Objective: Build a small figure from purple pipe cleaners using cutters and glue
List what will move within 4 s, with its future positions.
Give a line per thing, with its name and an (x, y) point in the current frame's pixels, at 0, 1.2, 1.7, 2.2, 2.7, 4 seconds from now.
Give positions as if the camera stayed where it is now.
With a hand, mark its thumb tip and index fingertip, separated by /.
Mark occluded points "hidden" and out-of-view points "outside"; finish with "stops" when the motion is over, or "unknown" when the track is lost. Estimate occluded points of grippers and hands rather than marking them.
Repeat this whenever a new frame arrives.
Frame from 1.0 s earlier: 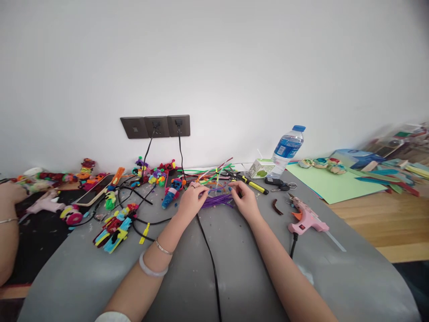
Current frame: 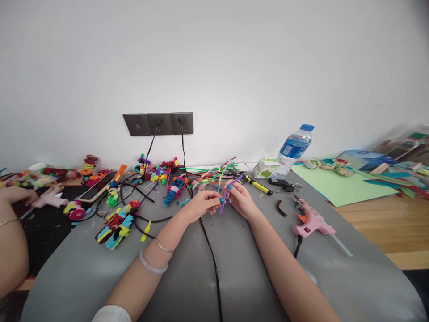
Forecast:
left hand: (226, 200)/(223, 203) (221, 192)/(218, 194) (216, 187)/(213, 188) (179, 177)/(176, 168) (188, 181)/(185, 171) (198, 181)/(203, 169)

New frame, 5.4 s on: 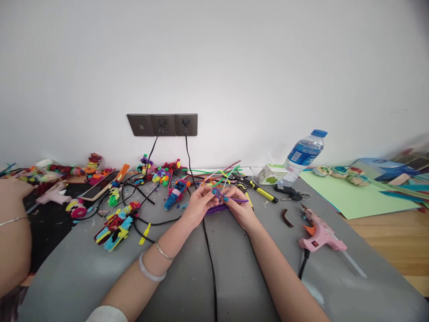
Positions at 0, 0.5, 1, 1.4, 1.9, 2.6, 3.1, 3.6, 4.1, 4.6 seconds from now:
single purple pipe cleaner: (231, 199) (231, 200) (231, 201) (231, 201) (233, 196) (233, 192) (233, 192) (233, 192) (231, 194) (226, 191)
left hand: (218, 190)/(213, 192) (218, 193)/(216, 191) (219, 195)/(216, 193) (220, 195)/(215, 195) (222, 199)/(217, 198) (221, 199)/(222, 196) (218, 196)/(221, 196) (219, 195)/(217, 193) stops

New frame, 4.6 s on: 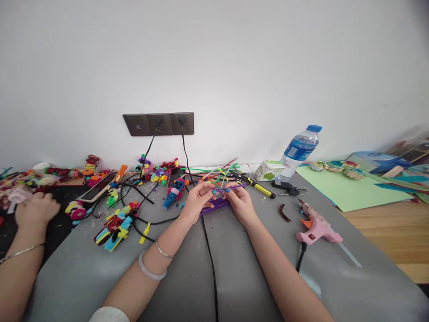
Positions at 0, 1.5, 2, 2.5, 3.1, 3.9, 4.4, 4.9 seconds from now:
pink hot glue gun: (318, 227) (318, 227) (306, 223) (325, 231) (332, 211) (259, 209) (254, 208) (254, 208)
left hand: (218, 191)/(215, 188) (216, 197)/(215, 198) (213, 195)/(212, 196) (212, 194)/(212, 195) (211, 192)/(210, 194) (212, 194)/(213, 196) stops
right hand: (226, 189)/(225, 189) (221, 193)/(222, 193) (299, 215)/(295, 217) (309, 234)/(311, 237) (326, 239)/(346, 247) (257, 217)/(244, 219) (254, 218)/(246, 225) (253, 218)/(244, 225)

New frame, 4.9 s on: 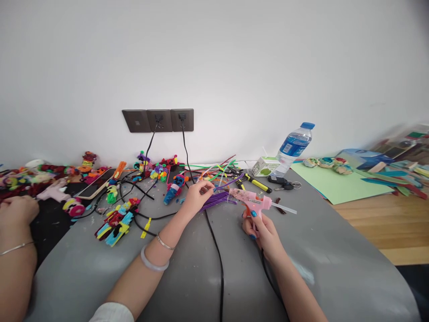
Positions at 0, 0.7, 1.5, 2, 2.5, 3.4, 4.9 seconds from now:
single purple pipe cleaner: (222, 189) (222, 187) (218, 180) (217, 179) (218, 183) (223, 185) (220, 185)
pink hot glue gun: (253, 201) (253, 202) (322, 216) (319, 222) (296, 228) (314, 224) (314, 224)
right hand: (252, 211)/(243, 218) (251, 210)/(244, 219) (305, 216)/(308, 225) (306, 224)/(298, 226) (278, 203)/(281, 196) (233, 184)/(232, 185) (230, 188)/(231, 189)

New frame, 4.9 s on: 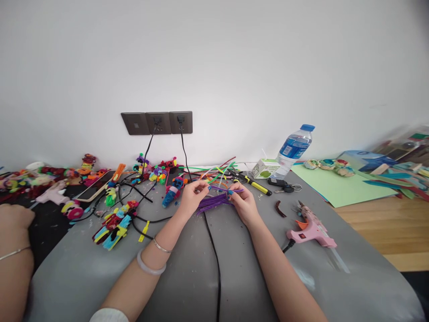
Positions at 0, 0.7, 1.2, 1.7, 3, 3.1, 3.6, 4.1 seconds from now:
right hand: (228, 191)/(230, 192) (225, 193)/(227, 195) (223, 195)/(225, 197) stops

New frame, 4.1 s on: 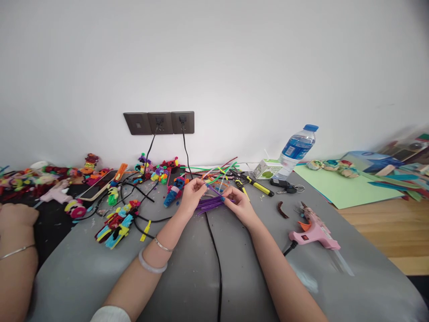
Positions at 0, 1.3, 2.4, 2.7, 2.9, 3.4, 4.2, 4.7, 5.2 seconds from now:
left hand: (209, 185)/(204, 188) (210, 186)/(204, 188) (210, 187)/(207, 185) (210, 187)/(206, 185) (210, 187)/(205, 186) (209, 187)/(205, 185) (211, 185)/(210, 182) (211, 190)/(209, 187) (210, 192)/(212, 191)

